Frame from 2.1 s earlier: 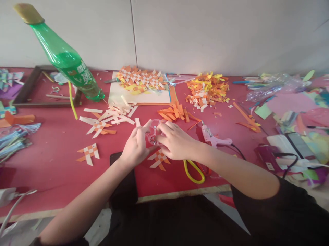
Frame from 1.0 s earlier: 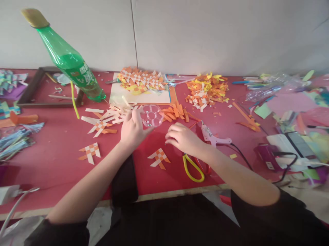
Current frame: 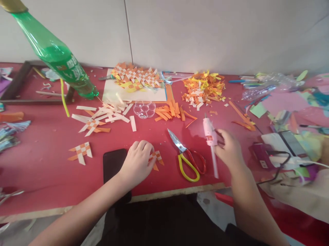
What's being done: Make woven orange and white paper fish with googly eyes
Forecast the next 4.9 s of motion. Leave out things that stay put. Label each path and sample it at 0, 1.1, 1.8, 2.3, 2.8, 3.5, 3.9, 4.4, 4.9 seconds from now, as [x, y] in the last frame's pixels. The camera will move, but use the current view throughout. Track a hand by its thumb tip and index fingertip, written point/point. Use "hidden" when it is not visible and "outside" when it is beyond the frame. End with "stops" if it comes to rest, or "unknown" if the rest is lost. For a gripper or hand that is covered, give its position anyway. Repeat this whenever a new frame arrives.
woven orange and white paper fish: [157, 158] [155, 152] [155, 154] [155, 154] [153, 155] [153, 152] [154, 148] [157, 150] [157, 153]
pink hot glue gun: [210, 133] [183, 163] [184, 163] [188, 148] [204, 140] stops
left hand: [154, 155]/[153, 155] [154, 150]/[154, 153] [153, 151]/[151, 156] [151, 153]/[150, 157] [151, 153]/[150, 156] [151, 150]/[150, 153] [155, 149]/[155, 150] [160, 153]/[160, 151] [157, 155]/[160, 154]
right hand: [213, 141]/[210, 133] [184, 165]/[179, 162] [185, 164]/[177, 163] [194, 152]/[192, 149] [191, 139]/[186, 136] [164, 143]/[163, 144] [164, 149]/[159, 147] [164, 149]/[160, 149] [162, 152]/[160, 150]

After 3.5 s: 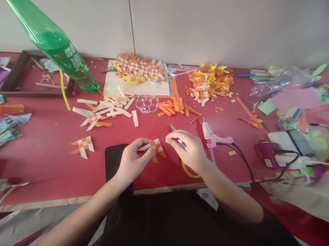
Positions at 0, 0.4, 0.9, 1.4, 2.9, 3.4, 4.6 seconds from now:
woven orange and white paper fish: [156, 148] [157, 144] [161, 146] [160, 149] [163, 148] [163, 147] [165, 152]
left hand: [154, 146]/[153, 148] [158, 145]/[158, 146] [163, 149]/[163, 147] [160, 151]/[163, 150] [162, 151]/[164, 147] [159, 151]/[163, 147] [165, 153]/[161, 153]
right hand: [168, 139]/[166, 140] [167, 145]/[162, 143] [167, 145]/[164, 145] [165, 148]/[163, 147] [171, 147]/[168, 148] [172, 148]/[169, 148] [170, 151]/[170, 150]

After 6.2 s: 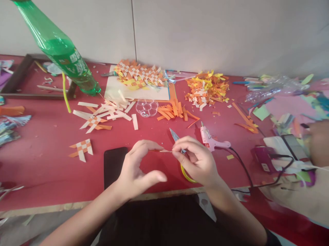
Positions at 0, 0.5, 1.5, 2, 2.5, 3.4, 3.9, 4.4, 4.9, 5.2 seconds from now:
woven orange and white paper fish: [167, 151] [159, 148] [159, 146] [159, 147] [159, 148] [152, 147] [150, 147] [154, 148] stops
pink hot glue gun: [210, 141] [210, 141] [195, 162] [197, 162] [196, 162] [208, 142] stops
left hand: [166, 166]/[164, 151] [162, 150]/[155, 151] [161, 146]/[157, 149] [163, 147]/[159, 152] [162, 148]/[158, 152] [153, 146]/[150, 149] [151, 146]/[148, 148] [157, 150]/[153, 151] [157, 154]/[155, 153] [157, 154]/[156, 154]
right hand: [175, 152]/[174, 154] [217, 142]/[215, 131] [193, 162]/[189, 161] [195, 164]/[191, 163] [196, 164]/[192, 164] [203, 139]/[198, 135] [162, 142]/[164, 145] [163, 148]/[164, 149] stops

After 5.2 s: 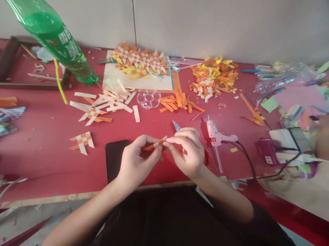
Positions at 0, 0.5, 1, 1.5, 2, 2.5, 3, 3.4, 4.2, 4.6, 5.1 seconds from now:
woven orange and white paper fish: [158, 143] [161, 143] [163, 145] [166, 152] stops
tiny googly eye: [166, 140] hidden hidden hidden hidden hidden hidden hidden hidden [171, 148] [168, 142]
left hand: [161, 148]/[159, 148] [163, 146]/[159, 147] [164, 149]/[161, 149] [160, 151]/[164, 152] [159, 151]/[163, 152] [158, 152]/[164, 153] [162, 153]/[164, 153] [165, 155]/[167, 154] [168, 154]/[164, 153] [169, 152]/[163, 154] [164, 148]/[167, 147]
right hand: [167, 141]/[168, 142] [168, 144]/[175, 135] [169, 145]/[169, 143] [169, 153]/[171, 149] [170, 151]/[171, 150] [171, 151]/[173, 152] [169, 154]/[172, 148] [170, 154]/[171, 152] [177, 150]/[172, 149] [175, 148]/[172, 151] [173, 145]/[173, 148]

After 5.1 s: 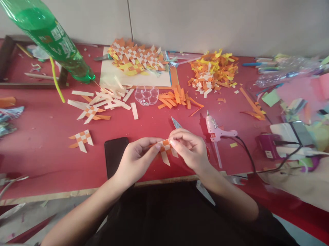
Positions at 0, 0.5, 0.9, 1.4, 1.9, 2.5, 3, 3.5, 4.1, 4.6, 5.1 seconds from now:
woven orange and white paper fish: [166, 148] [161, 141] [157, 143] [150, 140] [87, 134] [85, 138] stops
tiny googly eye: [166, 138] [163, 134] [157, 136] [147, 133] hidden hidden hidden hidden hidden hidden hidden
woven paper fish with long strip ends: [89, 111] [89, 111] [89, 111] [89, 111] [89, 111] [85, 117] [82, 131] [81, 134] stops
wide folded orange paper strip: [103, 118] [103, 118] [103, 118] [103, 118] [103, 118] [104, 120] [100, 127] stops
folded white paper strips: [134, 111] [134, 111] [134, 111] [134, 111] [134, 111] [134, 111] [134, 111] [134, 111] [135, 115] [145, 139] [142, 143]
folded orange paper strip: hidden hidden hidden hidden hidden hidden hidden hidden [185, 102] [176, 114] [160, 136]
left hand: [162, 144]/[165, 143] [152, 138]/[158, 134] [155, 142]/[155, 143] [145, 140]/[144, 141] [84, 129]/[85, 128] [95, 119]/[89, 114] [80, 128]/[79, 126] [130, 125]/[138, 116] [144, 123]/[148, 119] [143, 123]/[142, 120] [147, 126]/[147, 123]
right hand: [171, 140]/[170, 144] [169, 138]/[169, 143] [164, 139]/[164, 144] [165, 137]/[174, 148] [167, 135]/[176, 147] [171, 135]/[179, 147] [178, 136]/[179, 137] [180, 130]/[177, 127] [186, 108]/[183, 102] [183, 112]/[182, 112] [172, 116]/[169, 113]

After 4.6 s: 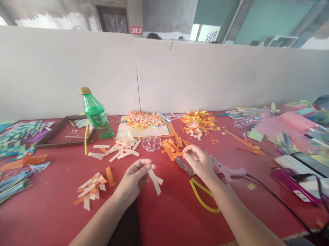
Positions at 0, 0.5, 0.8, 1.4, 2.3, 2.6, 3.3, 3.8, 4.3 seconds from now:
folded white paper strips: [155, 180] [151, 186] [145, 186] [148, 178] [149, 183] [149, 183] [152, 184] [158, 192] [159, 198]
folded orange paper strip: [178, 154] [168, 177] stops
folded orange paper strip: hidden [171, 154] [171, 153] [163, 162] [149, 162] stops
folded orange paper strip: hidden hidden hidden hidden [175, 167] [175, 179] stops
left hand: [152, 164]/[150, 163] [155, 168]/[154, 166] [153, 164]/[153, 170] [150, 169]/[155, 160] [152, 168]/[154, 168] [152, 169]/[152, 168] [156, 172]/[154, 172] [164, 178]/[163, 181] [166, 182]/[161, 184]
right hand: [184, 153]/[183, 154] [175, 158]/[173, 156] [176, 161]/[169, 159] [177, 162]/[169, 162] [180, 160]/[181, 163] [174, 162]/[173, 158] [181, 155]/[178, 152] [166, 177]/[167, 180] [165, 179]/[167, 182]

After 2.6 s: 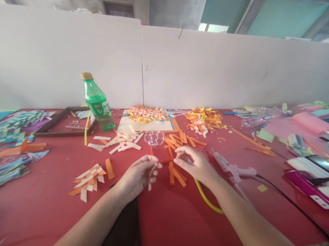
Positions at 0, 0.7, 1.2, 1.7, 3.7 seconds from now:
folded white paper strips: [151, 176] [155, 177] [162, 187] [163, 193] [159, 192]
left hand: [155, 162]/[155, 161] [159, 165]/[156, 166] [168, 172]/[166, 176] [170, 177]/[164, 178] [164, 173]/[162, 174]
right hand: [178, 157]/[178, 152] [186, 149]/[182, 146] [170, 171]/[171, 175] [169, 174]/[170, 177] unknown

